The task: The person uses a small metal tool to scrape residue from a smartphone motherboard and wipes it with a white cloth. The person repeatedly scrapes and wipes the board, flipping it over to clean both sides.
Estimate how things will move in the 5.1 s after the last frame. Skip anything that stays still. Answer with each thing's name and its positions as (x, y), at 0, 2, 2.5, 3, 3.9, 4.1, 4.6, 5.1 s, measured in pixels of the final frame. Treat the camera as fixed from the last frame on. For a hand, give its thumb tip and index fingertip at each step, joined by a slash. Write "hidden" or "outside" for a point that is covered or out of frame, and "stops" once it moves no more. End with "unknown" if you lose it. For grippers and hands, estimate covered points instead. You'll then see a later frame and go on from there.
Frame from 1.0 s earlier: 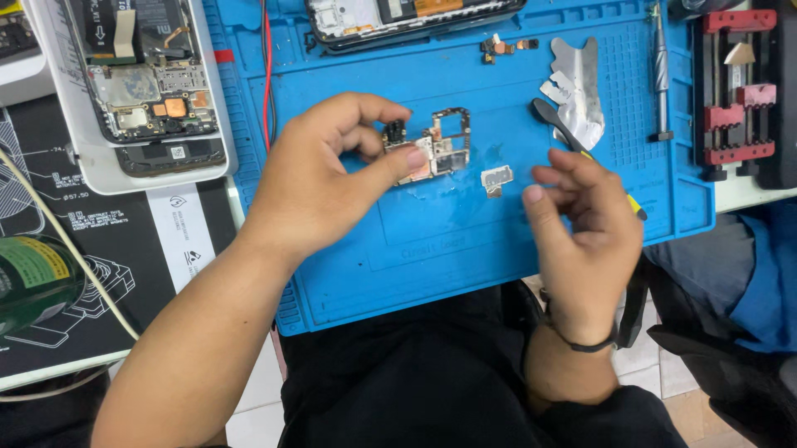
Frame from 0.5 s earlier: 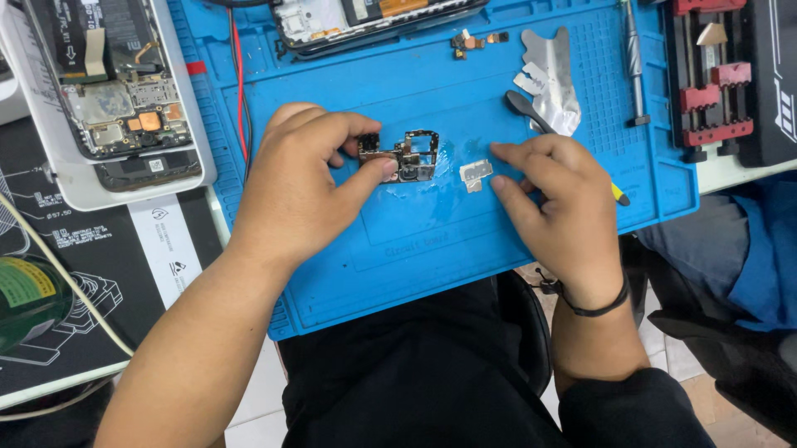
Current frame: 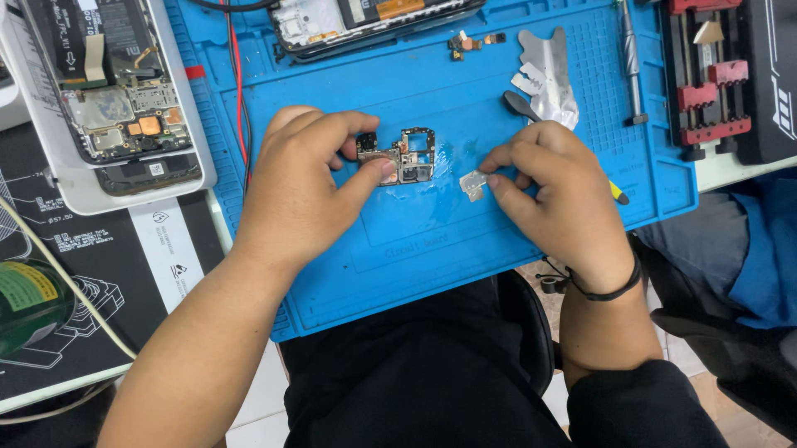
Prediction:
smartphone motherboard: (398, 157) (401, 145) (390, 143) (389, 145) (387, 146) (375, 154) (384, 149) (386, 147)
white cloth: hidden hidden hidden hidden (444, 111) (398, 131) (529, 101) (474, 168)
left hand: (387, 168)/(374, 127) (391, 162)/(370, 117) (386, 166)/(367, 113) (382, 174)/(369, 119) (385, 180)/(368, 125) (386, 178)/(367, 123) (377, 183)/(373, 112) (378, 178)/(375, 111)

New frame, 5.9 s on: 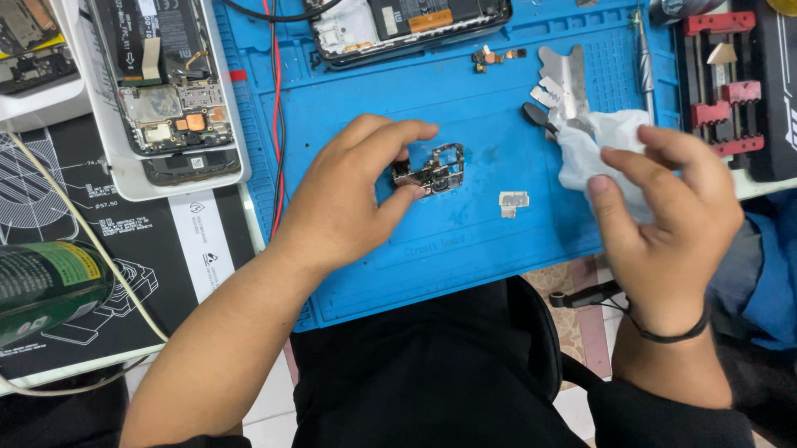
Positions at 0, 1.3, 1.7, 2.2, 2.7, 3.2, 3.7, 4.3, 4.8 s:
smartphone motherboard: (430, 172) (479, 176) (485, 191) (489, 195) (448, 140) (441, 137) (438, 131) (437, 140) (441, 146)
white cloth: (600, 152) (539, 202) (539, 202) (539, 202) (539, 202) (539, 202) (539, 202) hidden hidden
left hand: (417, 193)/(433, 129) (445, 250)/(455, 151) (440, 274)/(465, 153) (453, 271)/(447, 111) (437, 208)/(394, 108) (442, 203)/(372, 130) (442, 184)/(382, 109) (444, 192)/(375, 91) (450, 198)/(381, 96)
right hand: (589, 177)/(608, 152) (512, 180)/(518, 121) (528, 177)/(529, 128) (516, 143)/(505, 112) (490, 156)/(477, 93) (494, 193)/(496, 115) (493, 179)/(510, 94) (492, 176)/(514, 99) (494, 183)/(522, 117)

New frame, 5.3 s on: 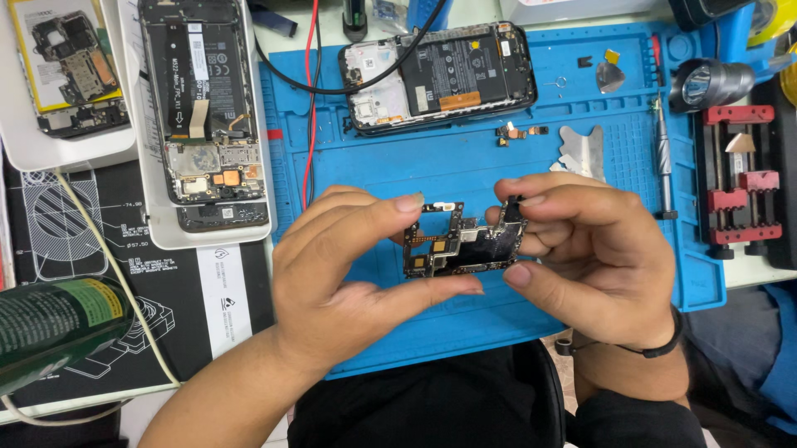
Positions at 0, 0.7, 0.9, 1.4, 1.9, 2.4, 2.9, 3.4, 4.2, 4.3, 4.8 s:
smartphone motherboard: (463, 240) (463, 242) (465, 240) (439, 206) (410, 184) (402, 173) (399, 173) (403, 174) (409, 181) (411, 181) (426, 210)
white cloth: hidden hidden hidden (574, 251) (514, 236) (434, 246) (409, 307) (401, 305) (471, 309) (512, 253) (590, 219)
left hand: (472, 295)/(415, 201) (466, 294)/(409, 205) (468, 291)/(413, 202) (445, 251)/(393, 165) (430, 225)/(369, 150) (423, 212)/(354, 140) (418, 209)/(352, 142) (422, 213)/(361, 147) (428, 218)/(370, 151) (430, 219)/(372, 151) (441, 247)/(399, 174)
right hand: (517, 270)/(541, 204) (518, 274)/(547, 220) (518, 268)/(540, 200) (557, 262)/(576, 208) (535, 236)/(523, 222) (445, 243)/(442, 241) (445, 319)/(419, 302) (434, 323)/(412, 313) (489, 316)/(476, 304) (531, 267)/(518, 255) (523, 310)/(527, 273)

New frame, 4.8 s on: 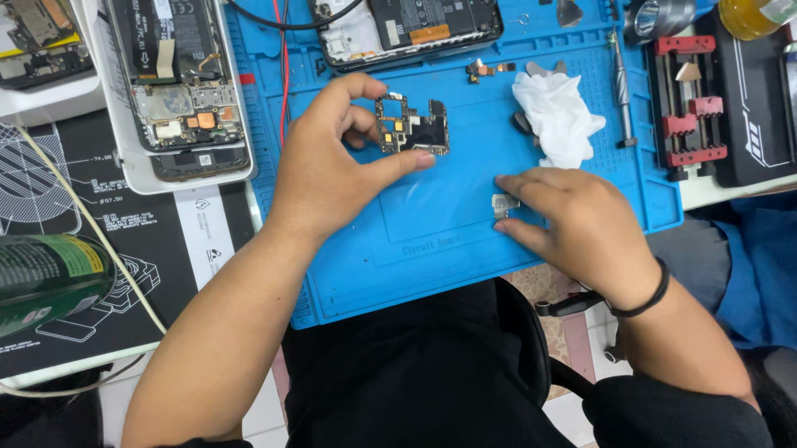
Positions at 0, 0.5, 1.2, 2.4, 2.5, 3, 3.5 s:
smartphone motherboard: (412, 127) (424, 166) (428, 178) (443, 181) (443, 181) (436, 173) (433, 180)
white cloth: (558, 116) (558, 116) (558, 116) (556, 142) (508, 173) (455, 190) (662, 56)
small metal shield plate: (504, 204) (509, 209) (517, 176) (425, 89) stops
left hand: (428, 163)/(386, 93) (432, 204)/(409, 131) (432, 216)/(414, 152) (419, 203)/(430, 148) (419, 203)/(430, 148) (421, 205)/(427, 153) (427, 223)/(427, 158)
right hand: (506, 226)/(508, 191) (503, 229)/(509, 195) (504, 193)/(516, 159) (575, 155)/(564, 147) (528, 193)/(517, 181) (468, 237)/(456, 203) (684, 114)/(691, 88)

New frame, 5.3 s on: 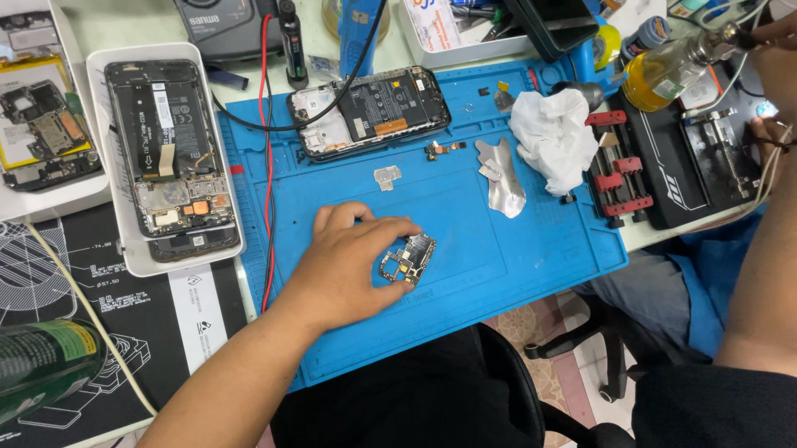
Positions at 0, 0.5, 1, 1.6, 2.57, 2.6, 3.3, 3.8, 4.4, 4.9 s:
black and yellow brush: (762, 45) (483, 248) (490, 263) (495, 244) (493, 253) (489, 264) (499, 242) (499, 245) (495, 250) (493, 256)
left hand: (405, 290)/(415, 232) (410, 291)/(411, 219) (413, 292)/(413, 222) (409, 293)/(412, 226) (405, 297)/(416, 220) (404, 296)/(416, 219) (406, 291)/(412, 196) (396, 285)/(417, 202) stops
right hand: (735, 42)/(734, 14) (473, 248)/(463, 234) (454, 261)/(457, 259) (454, 257)/(457, 256) (454, 261)/(459, 258) (455, 260)/(461, 258) (444, 253)/(450, 253) (449, 252)/(454, 250) (461, 266)/(454, 256) (455, 274)/(448, 267)

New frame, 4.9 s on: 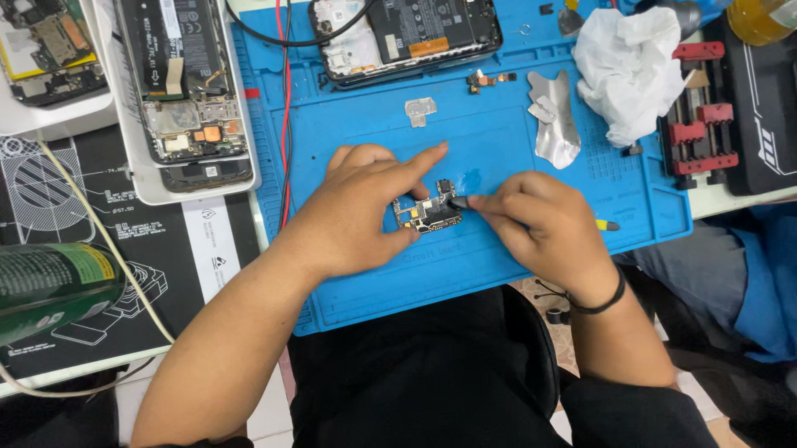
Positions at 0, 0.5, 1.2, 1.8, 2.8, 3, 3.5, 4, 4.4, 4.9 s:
black and yellow brush: (533, 214) (540, 224) (511, 241) (521, 238) (524, 204) (538, 190) (548, 184) (535, 198) (537, 204) (533, 239)
left hand: (414, 237)/(447, 148) (415, 240)/(449, 151) (420, 244)/(448, 158) (423, 247)/(449, 131) (418, 244)/(439, 135) (417, 242)/(440, 135) (417, 242)/(441, 138) (415, 242)/(441, 140) (419, 243)/(445, 143) (432, 248)/(445, 140)
right hand: (485, 230)/(478, 222) (476, 226)/(477, 220) (471, 222)/(485, 227) (481, 221)/(482, 216) (472, 196)/(462, 183) (479, 191)/(470, 179) (489, 187)/(483, 175) (490, 204)/(482, 191) (492, 217)/(482, 201) (494, 239)/(486, 222)

